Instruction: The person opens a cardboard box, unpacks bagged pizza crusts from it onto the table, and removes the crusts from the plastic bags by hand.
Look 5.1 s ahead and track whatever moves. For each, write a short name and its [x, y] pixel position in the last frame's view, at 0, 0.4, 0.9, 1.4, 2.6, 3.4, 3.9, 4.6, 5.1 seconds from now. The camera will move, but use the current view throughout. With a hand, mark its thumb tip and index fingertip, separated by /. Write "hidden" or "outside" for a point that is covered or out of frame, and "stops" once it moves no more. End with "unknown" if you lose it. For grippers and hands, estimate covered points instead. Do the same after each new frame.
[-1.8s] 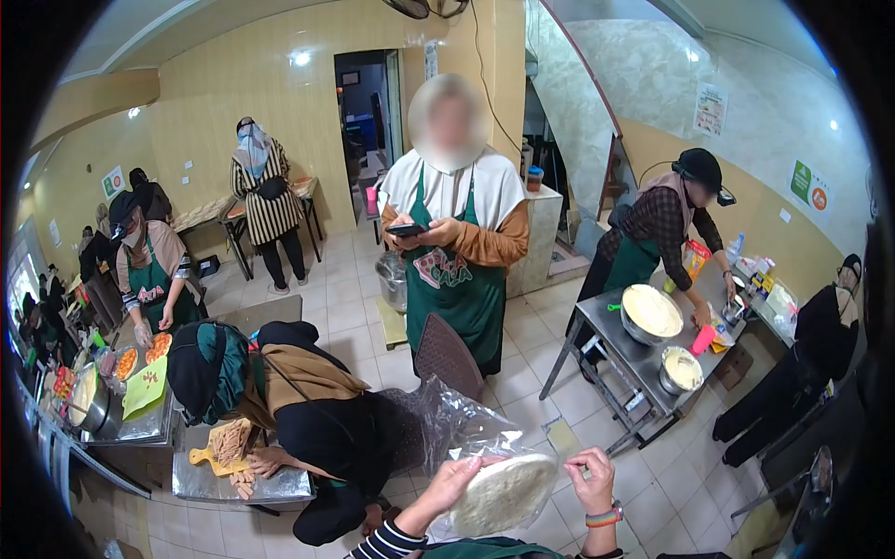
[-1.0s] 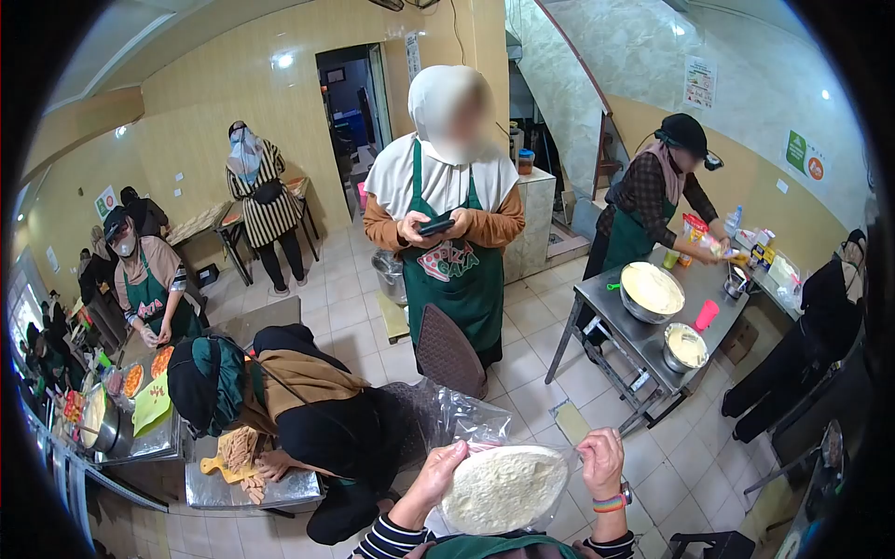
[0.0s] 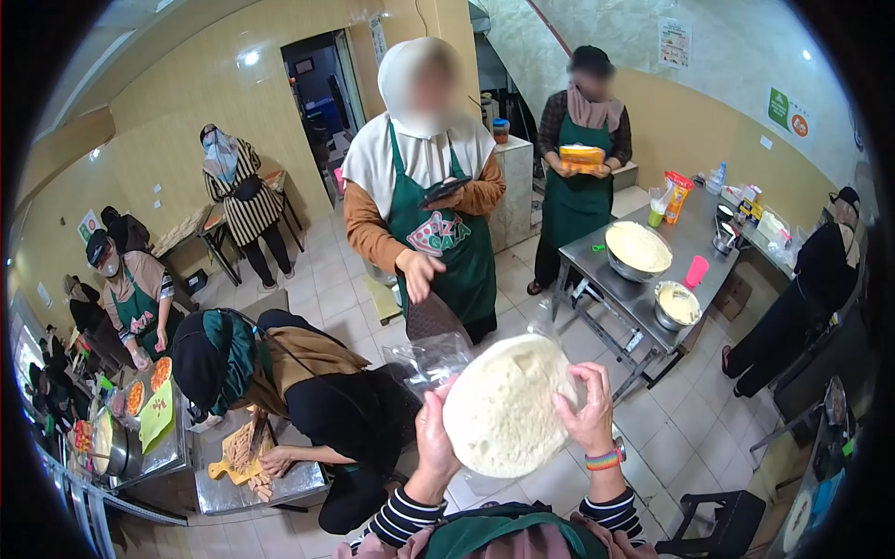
pale pizza crust: [509, 405] [488, 394] [497, 418] [487, 429] [476, 431] [484, 432] [485, 435] [480, 427] [478, 397]
crumpled clear plastic bag: [427, 363] [402, 358] [423, 361] [427, 355] [423, 355] [429, 356] [438, 355] [420, 349] [382, 357]
clear plastic bag: [509, 408] [491, 394] [504, 418] [489, 429] [479, 428] [488, 431] [488, 433] [485, 427] [489, 392]
left hand: [426, 393]/[461, 376] [397, 387]/[431, 366] [408, 392]/[447, 384] [417, 393]/[452, 397] [410, 388]/[443, 392] [418, 392]/[449, 398] [426, 393]/[454, 402] [406, 380]/[436, 385] [398, 387]/[431, 375]
right hand: [562, 394]/[577, 370] [576, 397]/[578, 383] [571, 332]/[572, 310] [554, 372]/[554, 370] [552, 377]/[554, 369] [553, 378]/[557, 364] [559, 385]/[563, 380] [578, 358]/[585, 359] [568, 358]/[566, 357]

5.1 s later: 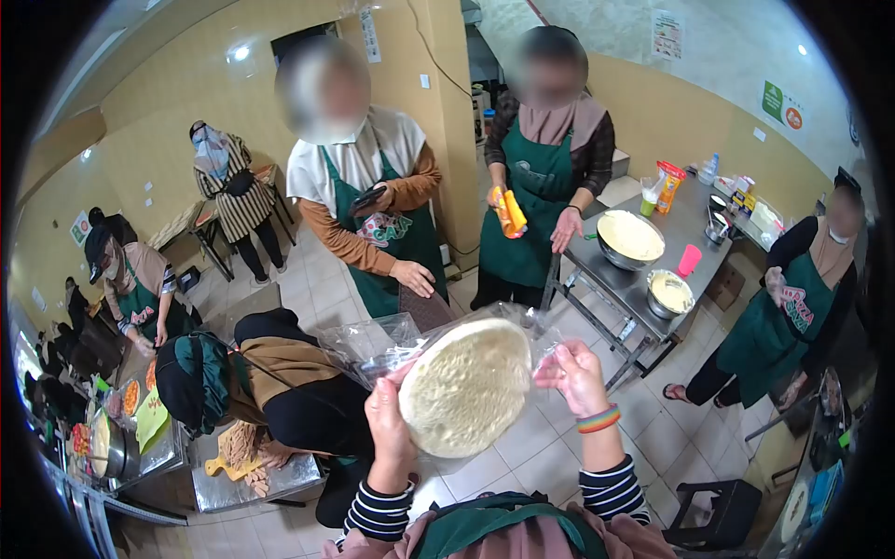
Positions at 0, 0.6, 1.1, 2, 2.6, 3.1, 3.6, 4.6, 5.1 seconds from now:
pale pizza crust: [466, 387] [444, 418] [442, 423] [496, 440] [517, 508] outside outside hidden hidden
crumpled clear plastic bag: [368, 348] [375, 344] [378, 348] [417, 378] [453, 479] outside outside outside outside
clear plastic bag: [477, 382] [453, 408] [453, 409] [477, 425] [485, 500] outside outside outside outside
left hand: [384, 378]/[418, 365] [367, 379]/[405, 380] [373, 386]/[408, 382] [439, 446]/[428, 356] [469, 504]/[482, 465] outside outside unknown
right hand: [557, 347]/[556, 346] [533, 379]/[529, 372] [530, 386]/[528, 371] [545, 430]/[537, 401] [561, 515]/[558, 481] outside outside unknown

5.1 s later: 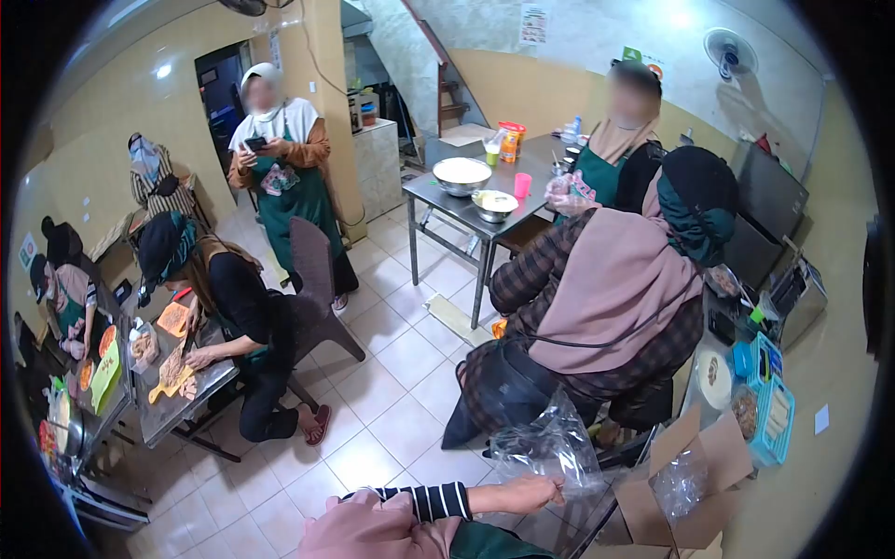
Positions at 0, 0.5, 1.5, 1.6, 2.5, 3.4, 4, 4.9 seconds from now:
golden-brown pizza crust: outside [653, 512] [506, 461] [518, 468] [562, 460] [569, 449] [557, 472] [557, 448]
crumpled clear plastic bag: [513, 438] [501, 422] [435, 359] [445, 368] [529, 368] [521, 378] [513, 380] [511, 357]
clear plastic bag: [536, 426] [515, 415] [531, 357] [539, 362] [546, 370] hidden hidden hidden
clear plastic bag: outside [647, 511] [500, 459] [516, 468] [557, 455] [571, 454] [567, 473] [586, 454]

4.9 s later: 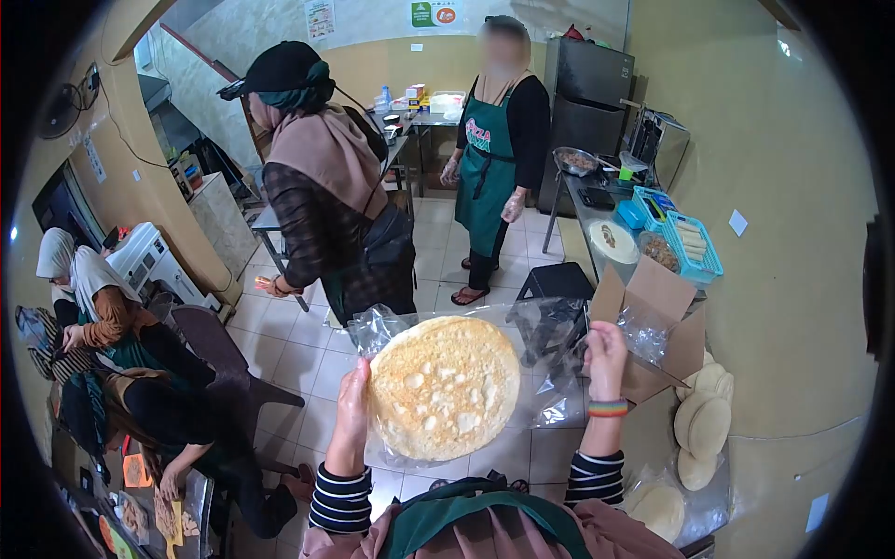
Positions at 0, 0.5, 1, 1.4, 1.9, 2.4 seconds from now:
golden-brown pizza crust: [443, 387] [464, 392] [464, 381] [568, 433] [743, 421] [732, 395]
crumpled clear plastic bag: [375, 330] [409, 329] [420, 329] [494, 390] [546, 391] [587, 386]
clear plastic bag: [482, 377] [475, 391] [479, 390] [491, 405] [546, 402] [588, 395]
left hand: [360, 360]/[390, 359] [401, 358]/[426, 365] [410, 357]/[431, 364] [501, 389]/[512, 394] [549, 392]/[550, 385] [590, 393]/[586, 376]
right hand: [595, 330]/[593, 327] [539, 368]/[526, 361] [541, 392]/[535, 380] [596, 450]/[594, 433] [736, 438]/[743, 438] [570, 432]/[598, 385]

